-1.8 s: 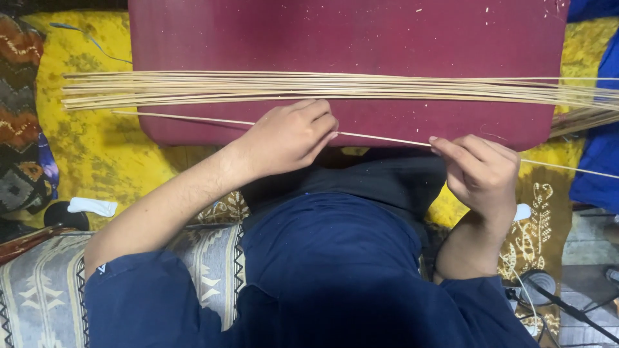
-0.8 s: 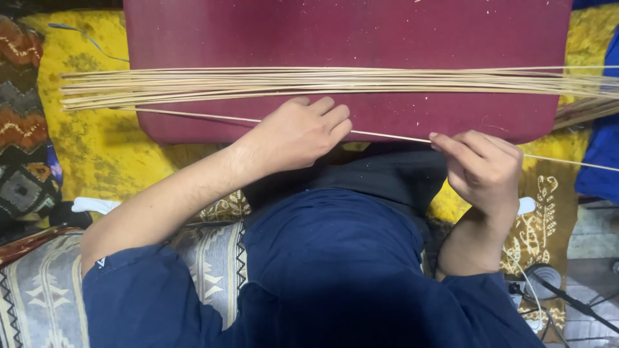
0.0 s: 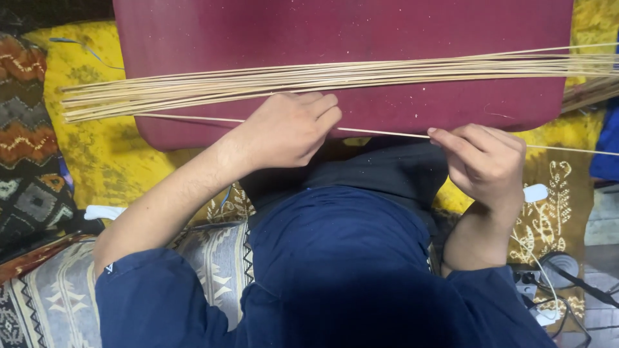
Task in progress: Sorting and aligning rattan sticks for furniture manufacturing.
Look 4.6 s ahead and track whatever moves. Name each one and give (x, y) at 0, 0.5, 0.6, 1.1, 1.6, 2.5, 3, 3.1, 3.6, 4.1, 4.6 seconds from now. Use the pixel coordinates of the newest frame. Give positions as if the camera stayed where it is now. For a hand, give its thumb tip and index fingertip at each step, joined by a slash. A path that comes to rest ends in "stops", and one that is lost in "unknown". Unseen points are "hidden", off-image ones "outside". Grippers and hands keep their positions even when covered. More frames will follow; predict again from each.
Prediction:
long thin rattan stick: (372, 131) (356, 128) (354, 126) (364, 129) (370, 132) (356, 137) (362, 136) (363, 136) (363, 136) (344, 137) (344, 126)
left hand: (320, 128)/(323, 124) (306, 115)/(304, 110) (303, 110)/(297, 111) (312, 116)/(313, 127) (313, 120)/(316, 135) (305, 124)/(307, 141) (324, 131)/(318, 129) (323, 130)/(316, 129) (318, 130)/(314, 132) (316, 138)/(312, 136) (315, 127)/(313, 127)
right hand: (456, 131)/(433, 134) (449, 125)/(430, 130) (452, 127)/(431, 129) (450, 128)/(438, 130) (459, 130)/(442, 135) (439, 130)/(441, 128) (447, 131)/(447, 130) (448, 132)/(447, 131) (471, 127)/(447, 135) (453, 125)/(442, 136) (427, 125)/(424, 124)

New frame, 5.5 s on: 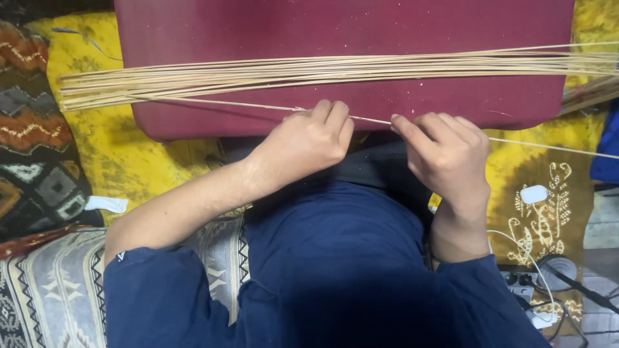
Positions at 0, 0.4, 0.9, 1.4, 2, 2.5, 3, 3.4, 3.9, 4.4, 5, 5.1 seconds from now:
long thin rattan stick: (368, 119) (368, 125) (355, 125) (354, 124) (365, 127) (372, 128) (372, 129) (368, 130) (363, 132) (363, 136) (360, 129) (359, 129)
left hand: (337, 125)/(335, 124) (337, 127)/(339, 125) (331, 124)/(323, 118) (326, 126)/(323, 121) (329, 126)/(327, 126) (335, 120)/(325, 116) (339, 128)/(340, 124) (337, 139)/(333, 132) (335, 137)/(330, 136) (334, 136)/(323, 133) (322, 130)/(319, 122) (326, 136)/(318, 126)
right hand: (411, 125)/(398, 124) (410, 130)/(394, 128) (402, 129)/(385, 128) (403, 126)/(389, 126) (402, 127)/(389, 128) (410, 129)/(394, 128) (409, 130)/(396, 130) (405, 132)/(391, 132) (398, 130)/(383, 133) (398, 133)/(381, 133) (404, 127)/(389, 129) (405, 128)/(390, 131)

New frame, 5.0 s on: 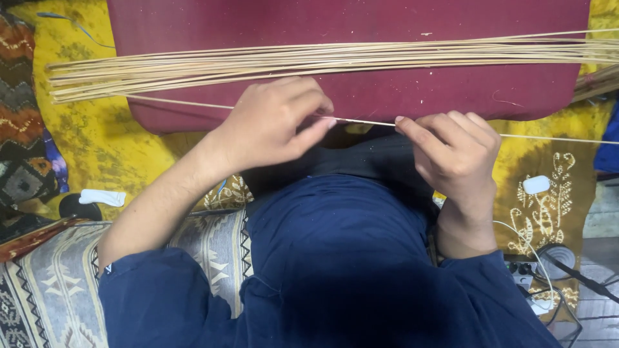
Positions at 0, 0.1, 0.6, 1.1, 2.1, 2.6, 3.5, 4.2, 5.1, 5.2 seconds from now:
left hand: (329, 123)/(325, 114) (332, 129)/(324, 119) (338, 122)/(331, 120) (336, 123)/(327, 122) (330, 124)/(325, 125) (331, 126)/(326, 120) (330, 128)/(326, 128) (328, 131)/(320, 129) (331, 125)/(324, 125) (330, 124)/(327, 126)

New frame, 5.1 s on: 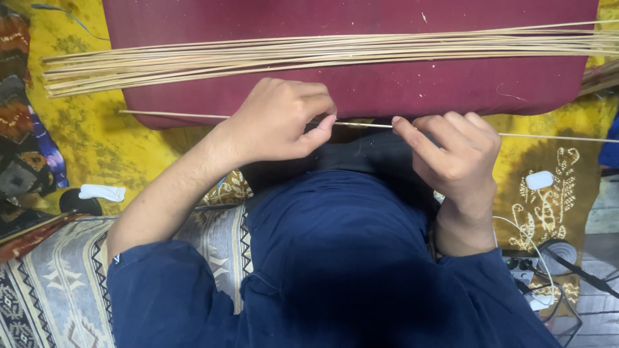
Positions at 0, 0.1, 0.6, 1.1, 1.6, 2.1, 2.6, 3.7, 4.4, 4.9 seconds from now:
left hand: (333, 121)/(325, 121) (331, 119)/(328, 121) (322, 107)/(323, 109) (348, 126)/(340, 123) (339, 131)/(334, 135) (344, 133)/(327, 132) (342, 113)/(328, 117) (347, 126)/(343, 123) (348, 125)/(338, 123) (340, 129)/(336, 130)
right hand: (414, 121)/(396, 122) (415, 121)/(395, 121) (417, 115)/(397, 120) (416, 117)/(395, 121) (407, 129)/(391, 127) (409, 131)/(392, 126) (410, 129)/(391, 124) (406, 127)/(387, 123) (408, 125)/(388, 122) (399, 134)/(382, 127)

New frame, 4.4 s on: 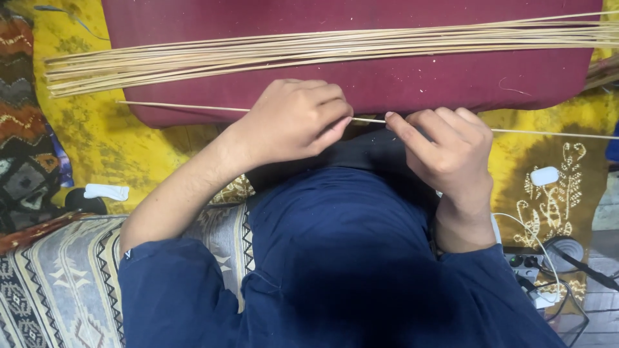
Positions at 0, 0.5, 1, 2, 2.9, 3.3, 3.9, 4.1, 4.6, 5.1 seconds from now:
long thin rattan stick: (369, 120) (366, 127) (366, 122) (364, 130) (362, 125) (356, 105) (347, 107) (342, 106) stops
left hand: (348, 121)/(338, 119) (341, 125)/(336, 126) (336, 112)/(329, 110) (338, 128)/(339, 123) (333, 103)/(320, 104) (313, 100)/(302, 97) (322, 104)/(322, 103) (323, 103)/(323, 101) stops
right hand: (409, 120)/(388, 118) (400, 130)/(383, 123) (407, 123)/(385, 119) (396, 130)/(379, 125) (404, 124)/(388, 122) (407, 102)/(401, 109) (376, 111)/(374, 112) (365, 108)/(363, 108) (355, 108)/(355, 106) (356, 107)/(361, 112)

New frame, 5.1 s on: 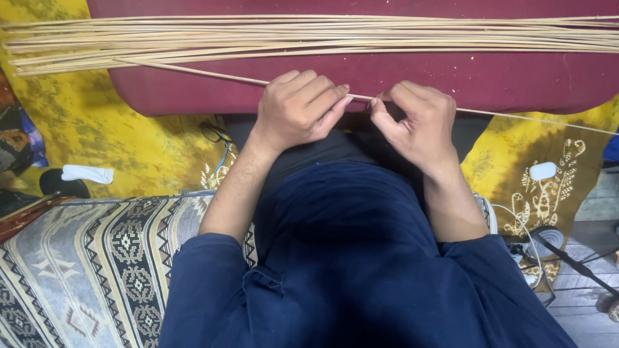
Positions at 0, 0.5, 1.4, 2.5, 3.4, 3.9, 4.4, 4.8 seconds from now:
right hand: (378, 100)/(382, 106) (382, 101)/(384, 94) (390, 104)/(388, 115) (376, 104)/(377, 103) (378, 97)/(384, 101) (380, 95)/(380, 107) (374, 98)/(380, 94) (364, 98)/(378, 92)

